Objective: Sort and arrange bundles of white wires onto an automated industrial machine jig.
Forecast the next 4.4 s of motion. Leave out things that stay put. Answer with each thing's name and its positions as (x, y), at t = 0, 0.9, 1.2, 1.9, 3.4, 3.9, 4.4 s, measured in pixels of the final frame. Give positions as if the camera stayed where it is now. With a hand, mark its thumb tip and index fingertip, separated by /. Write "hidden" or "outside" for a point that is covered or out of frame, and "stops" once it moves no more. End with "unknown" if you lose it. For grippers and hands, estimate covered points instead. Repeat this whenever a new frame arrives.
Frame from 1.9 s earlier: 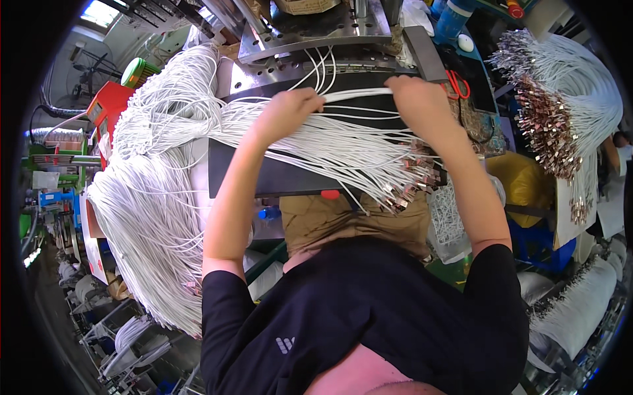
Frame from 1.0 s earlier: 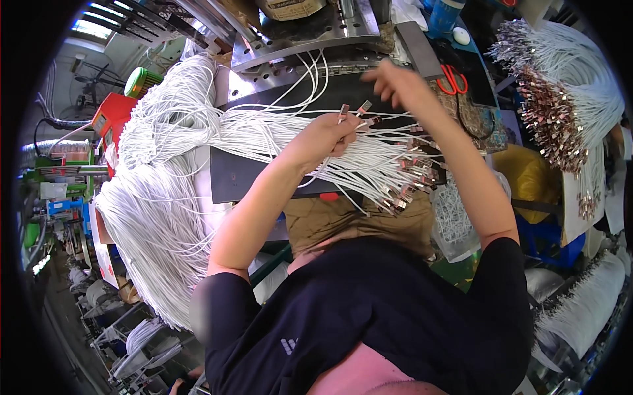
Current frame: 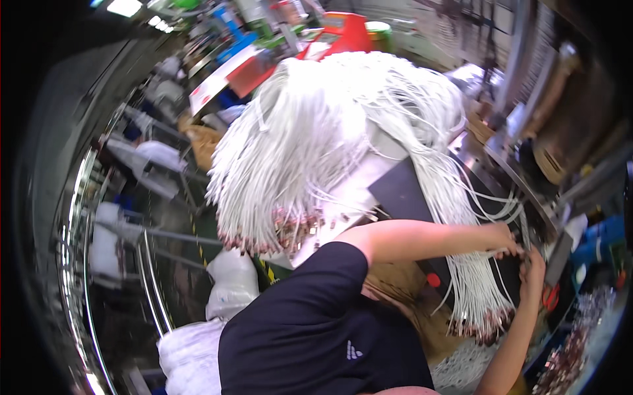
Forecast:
small bunch of white USB cables: (502, 251) (502, 242) (499, 250) (498, 249) (499, 260) (500, 263) (500, 265)
left hand: (515, 252)/(508, 251) (504, 248)/(501, 249) (506, 250)/(499, 251) (510, 237)/(500, 244) (503, 244)/(496, 236) (498, 251)/(493, 243) (500, 246)/(493, 240)
right hand: (530, 247)/(524, 241) (514, 246)/(514, 236) (516, 248)/(516, 239) (511, 250)/(514, 242) (507, 256)/(510, 248) stops

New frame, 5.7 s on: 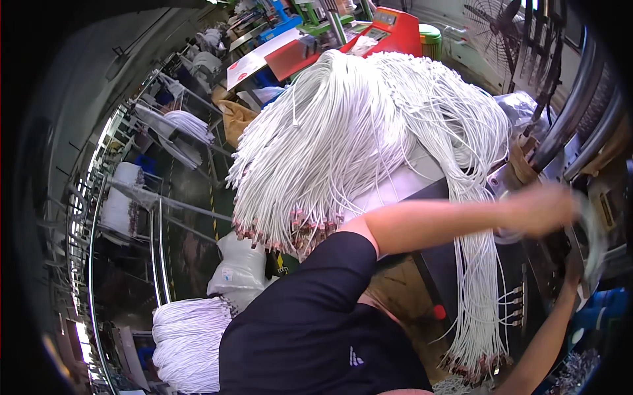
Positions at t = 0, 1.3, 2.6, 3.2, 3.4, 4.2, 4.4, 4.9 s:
small bunch of white USB cables: (501, 308) (549, 245) (532, 246) (536, 254) stops
white plastic molding runner: hidden (534, 269) (534, 269) (534, 269) (534, 269) (534, 269) (534, 269) outside
left hand: (553, 211)/(555, 210) (545, 262)/(538, 253) (547, 219)/(554, 206) (401, 252)/(402, 255) (396, 251)/(400, 250) (416, 295)/(413, 300) (464, 337)/(483, 324) (476, 243)/(492, 232)
right hand: (574, 245)/(578, 245) (574, 235)/(575, 228) (551, 243)/(559, 238) (426, 370)/(436, 367) (434, 368)/(451, 364) (486, 389)/(471, 388) (515, 327)/(520, 312) outside

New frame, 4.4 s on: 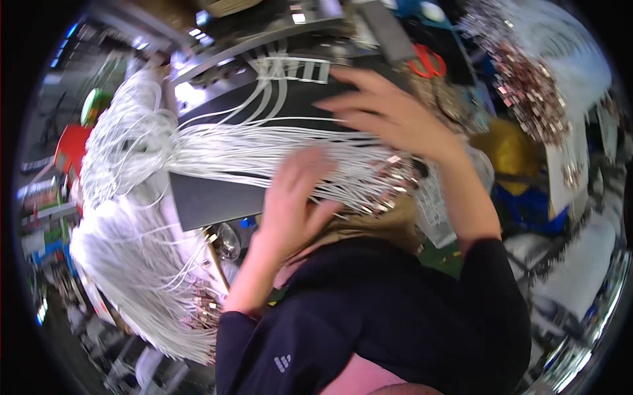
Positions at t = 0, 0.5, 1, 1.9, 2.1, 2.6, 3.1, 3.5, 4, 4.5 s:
small bunch of white USB cables: hidden hidden (318, 96) (301, 97) (287, 80) (289, 90) (315, 126) (283, 105) (296, 109) (304, 117)
white plastic molding runner: (295, 69) (466, 179) hidden hidden hidden hidden hidden hidden hidden hidden
left hand: (334, 195)/(327, 165) (234, 150)/(230, 124) (262, 138)/(255, 119) (257, 111)/(252, 109) (251, 100)/(244, 97) (269, 97)/(267, 96) (325, 134)/(336, 145) (286, 75)/(300, 72) (310, 87)/(310, 95) (326, 99)/(320, 105)
right hand: (351, 117)/(334, 104) (465, 152)/(452, 164) (390, 148)/(400, 119) (333, 83)/(322, 62) (346, 86)/(335, 66) (330, 97)/(324, 85) (336, 82)/(321, 73) (335, 105)/(329, 94) (326, 75)/(318, 54) (332, 68)/(322, 69)

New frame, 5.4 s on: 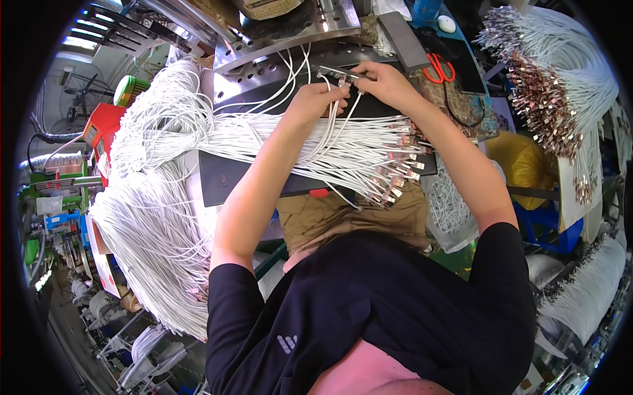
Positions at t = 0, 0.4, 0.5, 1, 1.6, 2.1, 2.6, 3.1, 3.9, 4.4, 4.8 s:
small bunch of white USB cables: (296, 70) (296, 70) (296, 70) (296, 70) (296, 70) (281, 65) (144, 99) hidden hidden hidden hidden
small bunch of white USB cables: (334, 113) (335, 113) (335, 112) (336, 109) (339, 117) (350, 127) (350, 127) (352, 118) (310, 52) (312, 61) (305, 68)
metal jig bar: (342, 72) (353, 72) (354, 76) (357, 76) (355, 80) (348, 92) (348, 92) (345, 89) hidden hidden hidden
white plastic molding runner: hidden hidden hidden hidden hidden hidden (290, 33) (330, 76) stops
left hand: (349, 90)/(347, 96) (345, 89)/(341, 100) (347, 89)/(344, 99) (338, 95)/(341, 105) (339, 85)/(337, 103) (290, 39)/(306, 51) (138, 87)/(150, 93) (357, 141)/(353, 129) (314, 41)/(305, 51) (309, 39)/(301, 44) (281, 46)/(276, 41)
right hand: (356, 84)/(353, 75) (358, 86)/(357, 76) (357, 91)/(355, 80) (362, 89)/(363, 80) (361, 96)/(362, 88) (318, 10)/(322, 4) outside (383, 87)/(377, 76) (317, 1)/outside (317, 12)/(319, 6) (296, 43)/(300, 21)

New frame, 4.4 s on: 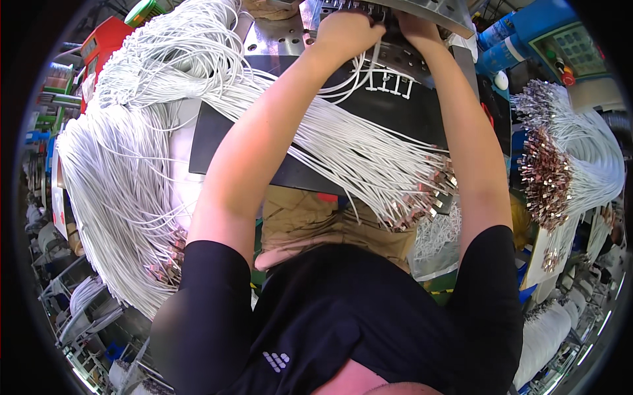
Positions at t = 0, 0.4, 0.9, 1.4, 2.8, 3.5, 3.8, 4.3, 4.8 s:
small bunch of white USB cables: (366, 54) (358, 58) (363, 57) (366, 54) (376, 64) stops
small bunch of white USB cables: hidden hidden hidden hidden hidden hidden hidden (372, 106) (357, 89)
white plastic molding runner: (388, 81) (388, 81) (388, 81) (388, 81) (388, 81) (384, 78) (450, 239) hidden hidden
left hand: (378, 31)/(363, 32) (344, 24)/(340, 17) (346, 23)/(348, 3) (353, 20)/outside (239, 188)/(247, 185) (382, 176)/(395, 144) (286, 99)/(289, 86) (344, 129)/(329, 113) (320, 81)/(316, 84)
right hand: (390, 9)/(393, 4) (366, 29)/(377, 10) (363, 30)/(374, 10) (379, 26)/(386, 13) (401, 226)/(406, 208) (384, 112)/(383, 97) (463, 211)/(451, 217) (447, 177)/(462, 163) (398, 108)/(397, 85)

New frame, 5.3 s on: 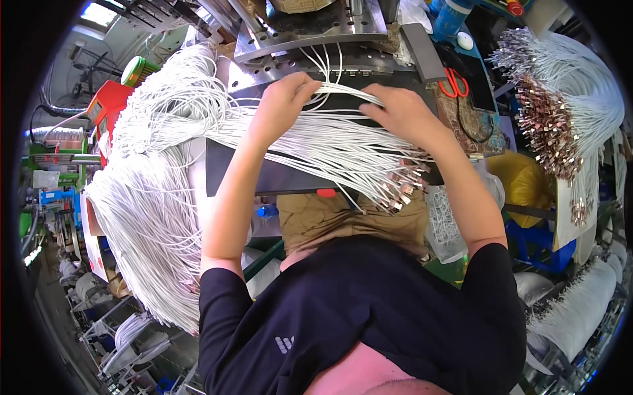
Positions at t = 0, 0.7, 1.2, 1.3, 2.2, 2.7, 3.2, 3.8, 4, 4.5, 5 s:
small bunch of white USB cables: (341, 90) (358, 147) (347, 112) (338, 104) (349, 115) (347, 115) (346, 117) (351, 121) stops
metal jig bar: (358, 71) (358, 71) (358, 71) (358, 71) (363, 71) (358, 71) (360, 74) (369, 85) (371, 87) stops
left hand: (318, 86)/(315, 89) (363, 136)/(363, 154) (355, 100)/(366, 105) (346, 84)/(356, 87) (364, 101)/(363, 107) (366, 100)/(365, 106) (361, 97)/(359, 103) (360, 95)/(357, 105) (360, 91)/(358, 103) (352, 87)/(354, 97) (349, 96)/(349, 110)
right hand: (361, 106)/(364, 93) (376, 121)/(367, 108) (372, 94)/(362, 91) (376, 119)/(371, 114) (380, 75)/(368, 75) (377, 77)/(367, 75) (377, 86)/(373, 83) (372, 99)/(373, 92) (373, 102)/(374, 94) stops

